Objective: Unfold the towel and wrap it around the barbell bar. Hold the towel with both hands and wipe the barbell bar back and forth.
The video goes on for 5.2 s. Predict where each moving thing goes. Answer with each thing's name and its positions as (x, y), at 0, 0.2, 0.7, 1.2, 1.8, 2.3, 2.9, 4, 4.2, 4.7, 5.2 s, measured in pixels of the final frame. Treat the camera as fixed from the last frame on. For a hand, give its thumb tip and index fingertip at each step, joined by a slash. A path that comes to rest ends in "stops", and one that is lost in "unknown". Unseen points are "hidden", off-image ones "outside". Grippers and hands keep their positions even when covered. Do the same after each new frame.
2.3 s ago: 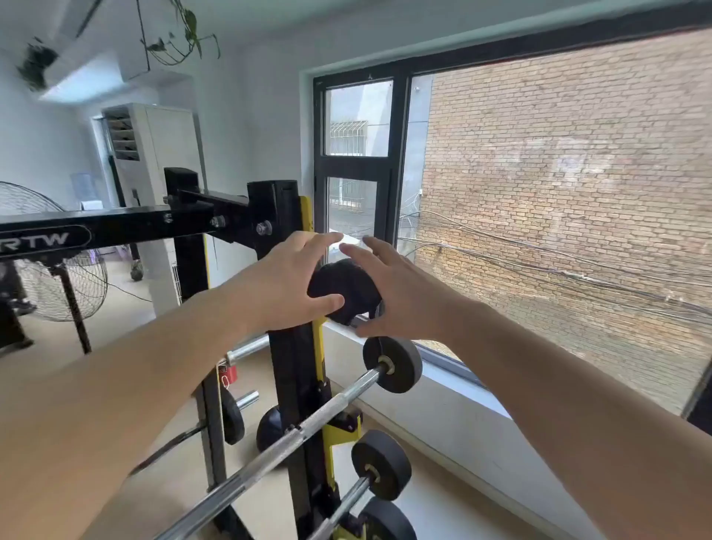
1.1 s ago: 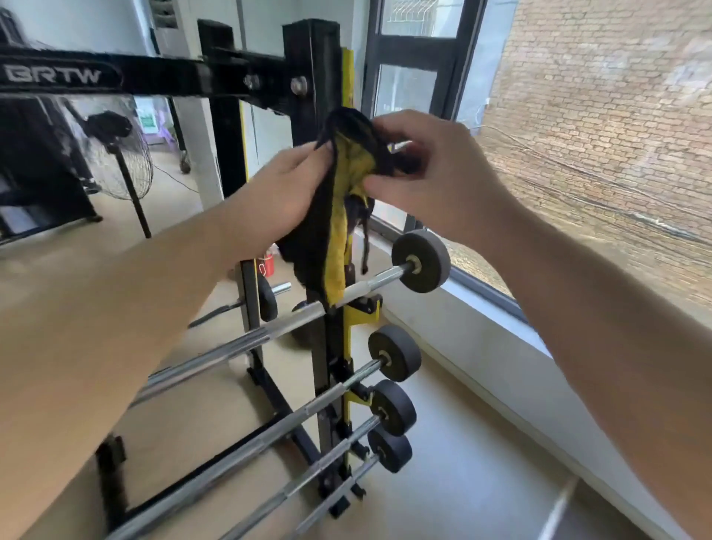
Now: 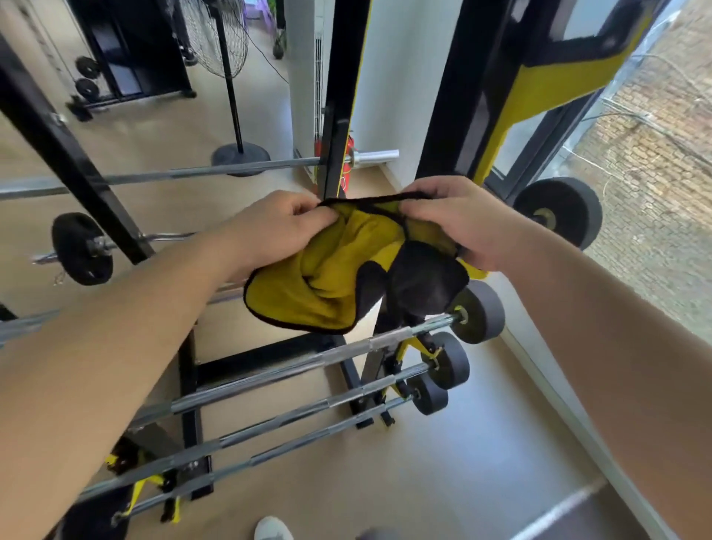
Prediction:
yellow and dark grey towel: (354, 264) (340, 294) (342, 262) (298, 285) (106, 332) (92, 348) (85, 347) (67, 344) (75, 333) (67, 350) (75, 342)
left hand: (340, 205)/(344, 226) (335, 239)/(339, 246) (364, 276)/(344, 233) (297, 285)/(281, 263) (96, 327)/(69, 310) (59, 333)/(7, 328) (48, 325)/(24, 326) (32, 317)/(11, 327) (43, 325)/(38, 324) (45, 320)/(18, 334) (50, 345)/(43, 296)
right hand: (397, 209)/(385, 208) (385, 235)/(374, 240) (357, 277)/(342, 238) (311, 274)/(319, 258) (121, 306)/(120, 300) (90, 347)/(115, 328) (83, 345)/(98, 321) (53, 355)/(79, 333) (93, 318)/(98, 321) (63, 341)/(86, 329) (104, 327)/(110, 302)

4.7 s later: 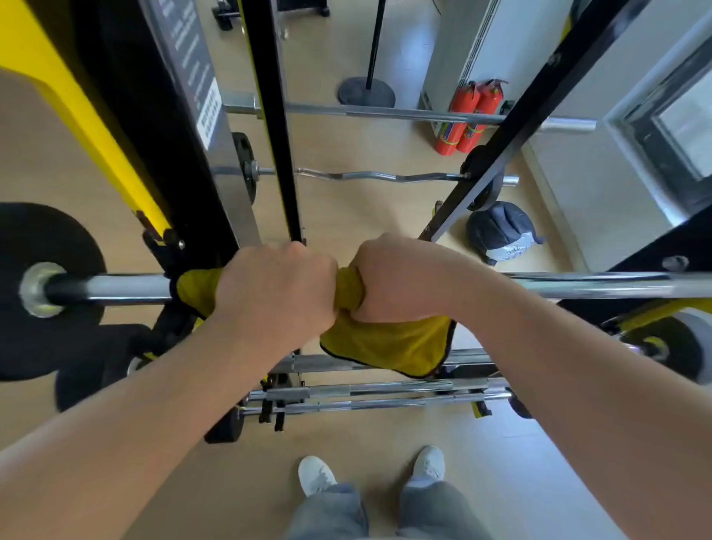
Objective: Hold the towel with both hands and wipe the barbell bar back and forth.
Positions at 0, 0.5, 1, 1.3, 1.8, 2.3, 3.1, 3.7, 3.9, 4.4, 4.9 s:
yellow and dark grey towel: (347, 312) (355, 305) (448, 313) (401, 302) (361, 310) (371, 326) (355, 306) (354, 300) (353, 287) (367, 293) (371, 318)
left hand: (332, 276)/(316, 287) (341, 305)/(341, 253) (446, 309)/(438, 258) (377, 310)/(390, 254) (350, 307)/(321, 257) (368, 254)/(336, 293) (335, 304)/(328, 263) (327, 276)/(317, 287) (334, 274)/(318, 282) (322, 266)/(318, 287) (334, 268)/(325, 291)
right hand: (347, 302)/(370, 296) (380, 296)/(390, 271) (473, 309)/(500, 282) (429, 308)/(419, 280) (375, 299)/(382, 269) (381, 292)/(399, 295) (385, 297)/(394, 292) (377, 298)/(387, 289) (378, 292)/(391, 287) (381, 311)/(400, 303) (359, 330)/(366, 314)

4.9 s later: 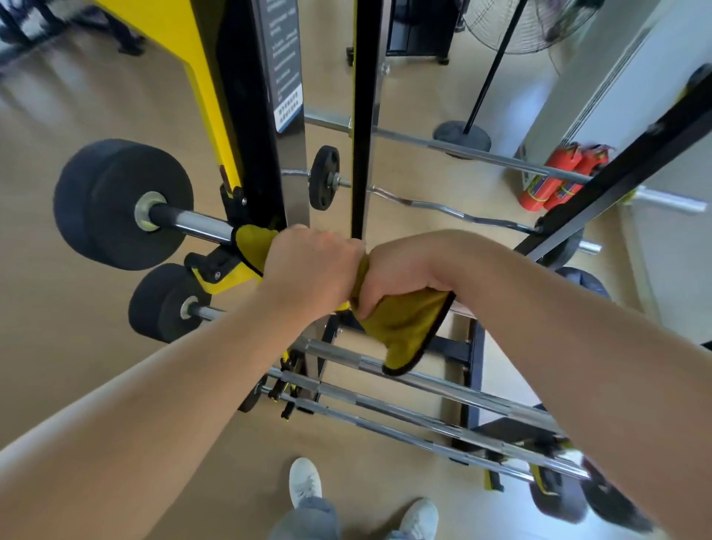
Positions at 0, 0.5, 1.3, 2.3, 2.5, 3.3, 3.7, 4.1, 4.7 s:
yellow and dark grey towel: (373, 306) (367, 311) (357, 276) (517, 331) (590, 348) outside outside outside (671, 398)
left hand: (356, 256)/(341, 270) (343, 256)/(337, 275) (427, 295)/(439, 275) (505, 323)/(518, 301) (579, 354)/(585, 328) outside outside outside outside/(699, 369)
right hand: (358, 311)/(369, 302) (360, 297)/(374, 290) (461, 294)/(470, 292) (547, 329)/(548, 324) (622, 349)/(629, 342) outside outside outside outside

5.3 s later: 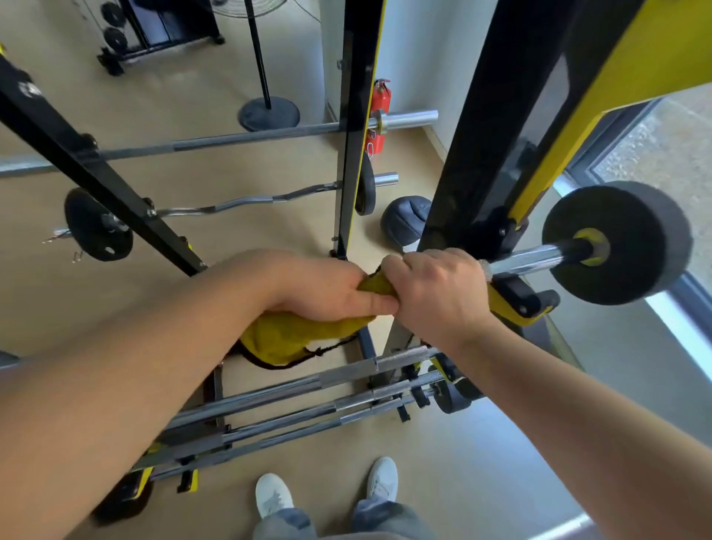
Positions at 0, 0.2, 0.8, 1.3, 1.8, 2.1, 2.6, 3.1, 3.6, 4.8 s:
yellow and dark grey towel: (334, 325) (380, 297) (402, 300) (455, 314) (445, 317) (452, 290) (465, 308) (449, 303) (418, 311) (375, 304)
left hand: (402, 300)/(364, 313) (345, 299)/(351, 291) (377, 305)/(377, 279) (465, 264)/(436, 268) (498, 255)/(467, 279) (457, 325)/(472, 296) (474, 272)/(451, 272) (455, 287)/(409, 273) (407, 301)/(385, 266) (349, 297)/(342, 300)
right hand: (393, 281)/(402, 285) (389, 285)/(392, 285) (415, 297)/(407, 275) (491, 284)/(475, 253) (492, 272)/(483, 267) (521, 271)/(497, 265) (501, 282)/(483, 269) (470, 276)/(455, 265) (449, 273)/(432, 278) (396, 288)/(403, 289)

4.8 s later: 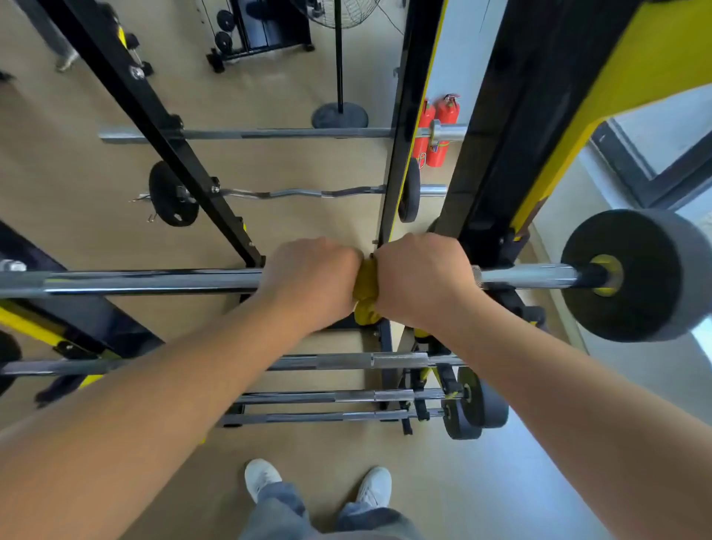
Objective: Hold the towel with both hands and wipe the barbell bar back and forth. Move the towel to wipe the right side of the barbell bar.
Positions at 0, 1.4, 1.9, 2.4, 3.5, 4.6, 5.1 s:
yellow and dark grey towel: (365, 289) (319, 286) (317, 282) (279, 295) (104, 292) (376, 297) (578, 295)
left hand: (342, 278)/(335, 280) (297, 281)/(302, 278) (294, 277)/(298, 279) (263, 279)/(263, 266) (89, 295)/(76, 277) (361, 309)/(369, 250) (546, 279)/(562, 252)
right hand: (388, 278)/(394, 280) (345, 267)/(339, 275) (349, 277)/(341, 283) (297, 274)/(299, 268) (130, 274)/(120, 279) (400, 289)/(386, 260) (645, 274)/(617, 249)

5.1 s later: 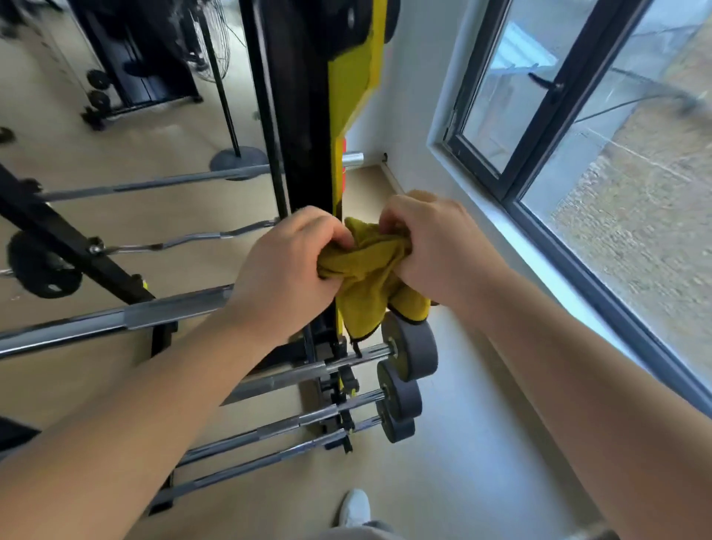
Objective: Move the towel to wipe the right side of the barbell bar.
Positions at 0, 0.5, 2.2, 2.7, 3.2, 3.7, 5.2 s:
yellow and dark grey towel: (367, 273) (395, 284) hidden hidden (388, 297) (307, 273) outside
left hand: (341, 265)/(345, 241) (392, 278)/(389, 290) unknown
right hand: (408, 246)/(384, 232) (412, 266)/(381, 246) (402, 249)/(405, 219) (418, 232)/(411, 212) (427, 218)/(411, 212) (303, 241)/(305, 210) outside

